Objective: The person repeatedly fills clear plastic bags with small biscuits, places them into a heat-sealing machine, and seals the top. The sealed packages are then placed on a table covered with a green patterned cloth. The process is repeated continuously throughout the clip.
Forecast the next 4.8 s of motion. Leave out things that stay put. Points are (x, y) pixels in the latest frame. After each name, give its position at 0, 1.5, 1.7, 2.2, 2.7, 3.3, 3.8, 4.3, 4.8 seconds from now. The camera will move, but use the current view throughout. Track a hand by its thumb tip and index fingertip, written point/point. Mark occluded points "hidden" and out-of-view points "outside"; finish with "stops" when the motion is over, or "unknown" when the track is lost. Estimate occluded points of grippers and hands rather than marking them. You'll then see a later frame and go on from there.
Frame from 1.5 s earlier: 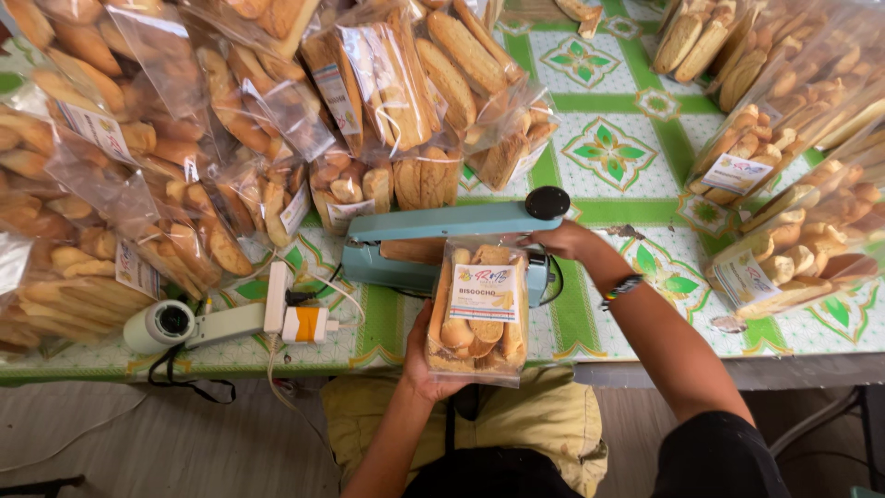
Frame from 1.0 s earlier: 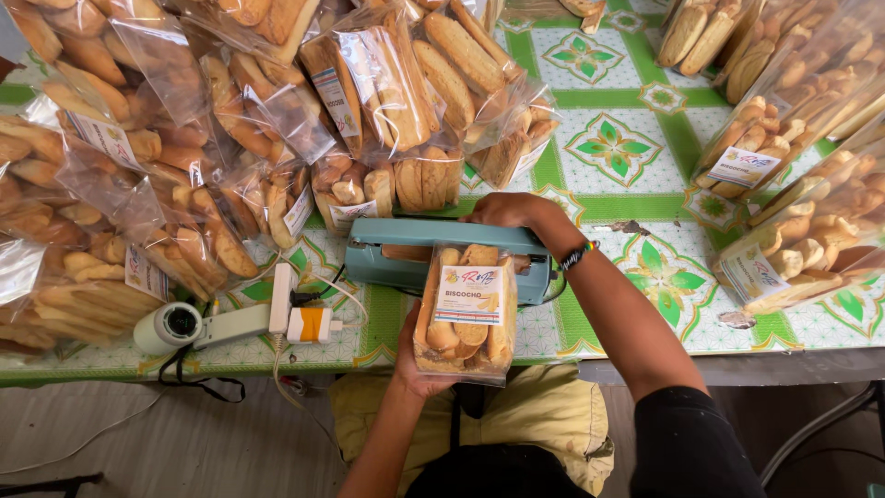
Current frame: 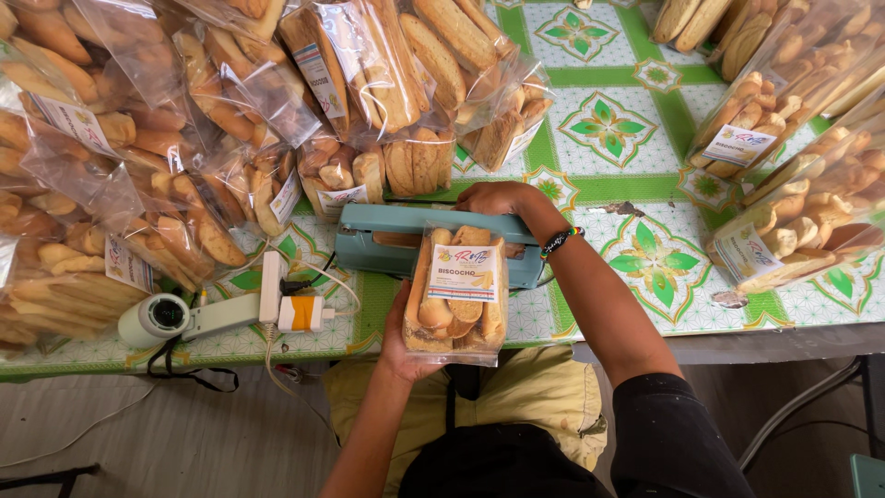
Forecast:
labeled clear bag of biscuits: (458, 290) (458, 290) (456, 290) (460, 289) (468, 324) (462, 311) (467, 322) (479, 333) (478, 335)
left hand: (404, 281)/(454, 274) (404, 281)/(452, 275) (403, 281)/(452, 275) (406, 281)/(457, 275) (415, 317)/(450, 308) (440, 314)/(421, 258) (436, 301)/(439, 301) (492, 326)/(416, 255) (491, 325)/(411, 260)
right hand: (459, 211)/(463, 208) (453, 208)/(460, 209) (452, 207)/(460, 210) (453, 210)/(454, 209) (443, 182)/(439, 176) (469, 291)/(467, 282) (506, 304)/(502, 291) (471, 292)/(474, 279) (477, 310)/(485, 312)

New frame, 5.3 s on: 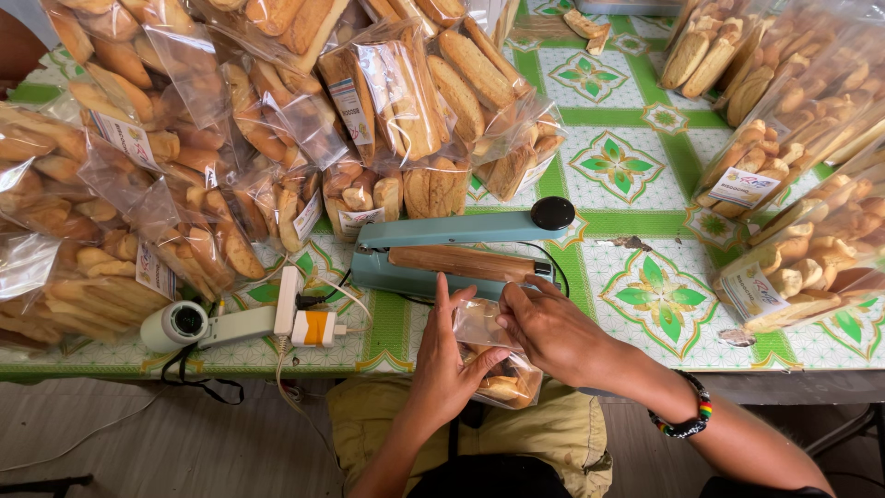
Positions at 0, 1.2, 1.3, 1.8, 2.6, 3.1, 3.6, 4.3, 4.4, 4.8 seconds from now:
labeled clear bag of biscuits: (498, 357) (570, 172) stops
labeled clear bag of biscuits: (791, 279) (791, 279) (811, 265) (659, 341) (471, 322) (475, 340) stops
left hand: (507, 351)/(436, 275) (440, 358)/(420, 319) (438, 360)/(421, 323) (511, 407)/(492, 333) (476, 378)/(411, 265) (434, 292)/(448, 282) (429, 307)/(426, 311) (456, 335)/(456, 323) (442, 328)/(453, 318) (447, 336)/(456, 330)
right hand: (499, 323)/(508, 311) (769, 181)/(832, 140) (830, 222)/(881, 228) (768, 291)/(777, 297) (552, 395)/(586, 301) (505, 279)/(488, 269) (502, 293)/(509, 297) (490, 331)/(489, 314) (495, 325)/(489, 311) (499, 325)/(491, 326)

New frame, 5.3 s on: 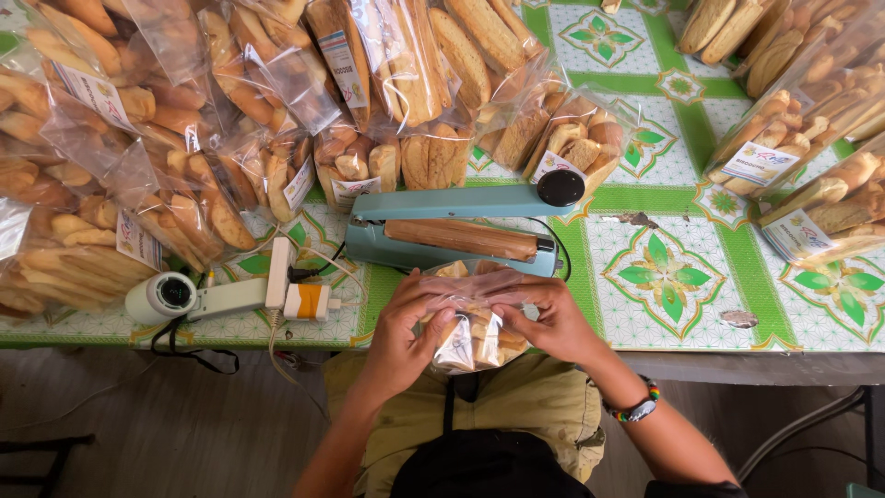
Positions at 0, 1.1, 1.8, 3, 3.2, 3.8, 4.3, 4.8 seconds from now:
labeled clear bag of biscuits: (473, 325) (471, 325) (487, 370) (483, 289) (480, 287) (469, 281) stops
left hand: (454, 313)/(459, 304) (458, 318)/(438, 299) (431, 339)/(482, 329) (441, 262)/(486, 262) (437, 261)/(483, 260) stops
right hand: (493, 311)/(483, 302) (477, 313)/(506, 287) (495, 286)/(493, 279) (532, 179)/(520, 192) (549, 148)/(535, 153) (472, 202)/(475, 203) stops

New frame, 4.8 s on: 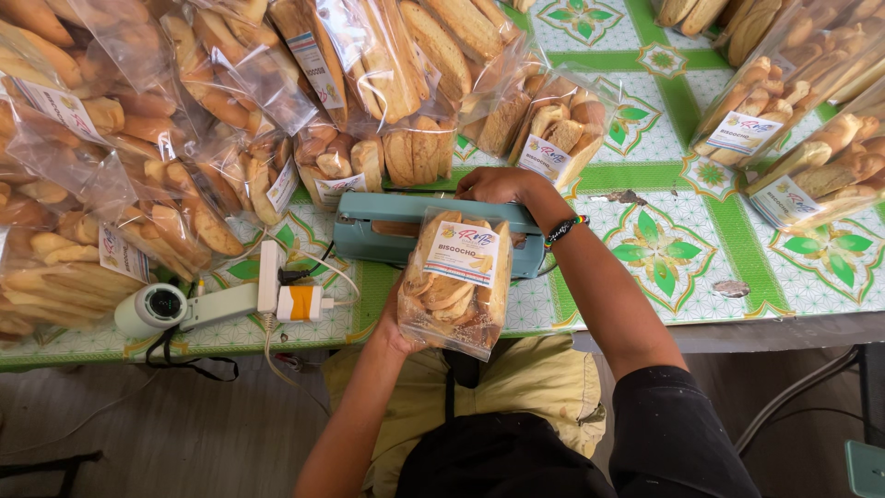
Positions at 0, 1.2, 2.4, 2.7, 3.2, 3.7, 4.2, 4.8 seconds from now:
labeled clear bag of biscuits: (458, 278) (456, 278) (456, 328) (460, 351) (458, 323) (470, 328) (472, 329) (465, 332)
left hand: (421, 253)/(462, 255) (419, 255)/(458, 254) (418, 295)/(454, 291) (420, 363)/(434, 277) (448, 315)/(439, 311) (475, 328)/(416, 256) (476, 321)/(413, 249) (466, 325)/(411, 251)
right hand: (460, 202)/(460, 202) (459, 204)/(460, 203) (446, 189)/(441, 189) (475, 295)/(466, 283) (478, 315)/(471, 303) (478, 297)/(472, 274) (472, 309)/(478, 306) (457, 301)/(464, 286)

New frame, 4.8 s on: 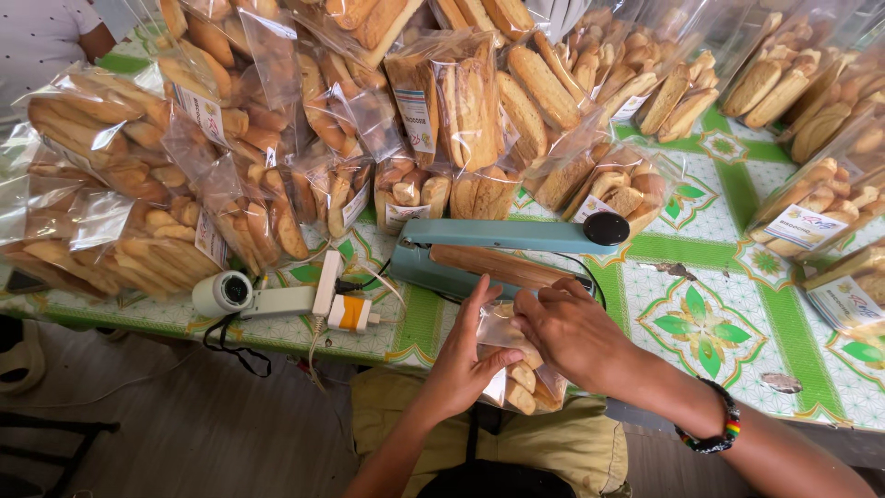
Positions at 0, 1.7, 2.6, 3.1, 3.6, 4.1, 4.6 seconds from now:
labeled clear bag of biscuits: (812, 208) (821, 196) (635, 400) (535, 346) (518, 413) (469, 323) (465, 322)
left hand: (522, 355)/(480, 277) (445, 382)/(438, 363) (575, 404)/(558, 295) (515, 378)/(502, 265) (463, 409)/(502, 344) (463, 366)/(407, 270) (454, 351)/(445, 285)
right hand: (517, 331)/(525, 319) (861, 105)/outside (710, 274)/(709, 265) (588, 392)/(568, 360) (467, 348)/(480, 334) (507, 385)/(522, 338) (479, 361)/(489, 289)

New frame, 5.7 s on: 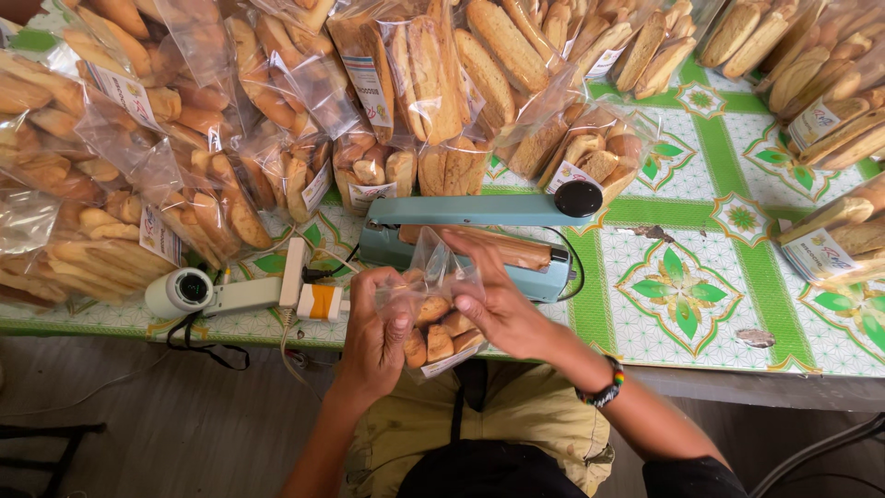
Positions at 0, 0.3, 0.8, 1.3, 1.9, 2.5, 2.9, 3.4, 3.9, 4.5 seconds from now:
labeled clear bag of biscuits: (436, 318) (440, 325) (437, 331) (438, 331) (461, 332) (466, 329) (464, 326) (468, 326) (471, 329) (470, 334)
left hand: (402, 313)/(415, 303) (401, 318)/(421, 302) (393, 327)/(413, 311) (397, 319)/(401, 337) (413, 327)/(428, 324) (431, 293)/(448, 295) (435, 298)/(440, 301) (456, 316)/(457, 304) (453, 313)/(413, 303) (438, 313)/(409, 277)
right hand: (458, 302)/(445, 296) (454, 294)/(447, 295) (460, 317)/(449, 301) (460, 316)/(451, 308) (485, 310)/(478, 309) (492, 301)/(482, 298) (480, 308)/(474, 300) (479, 311)/(500, 296) (483, 312)/(517, 285) (474, 319)/(505, 281)

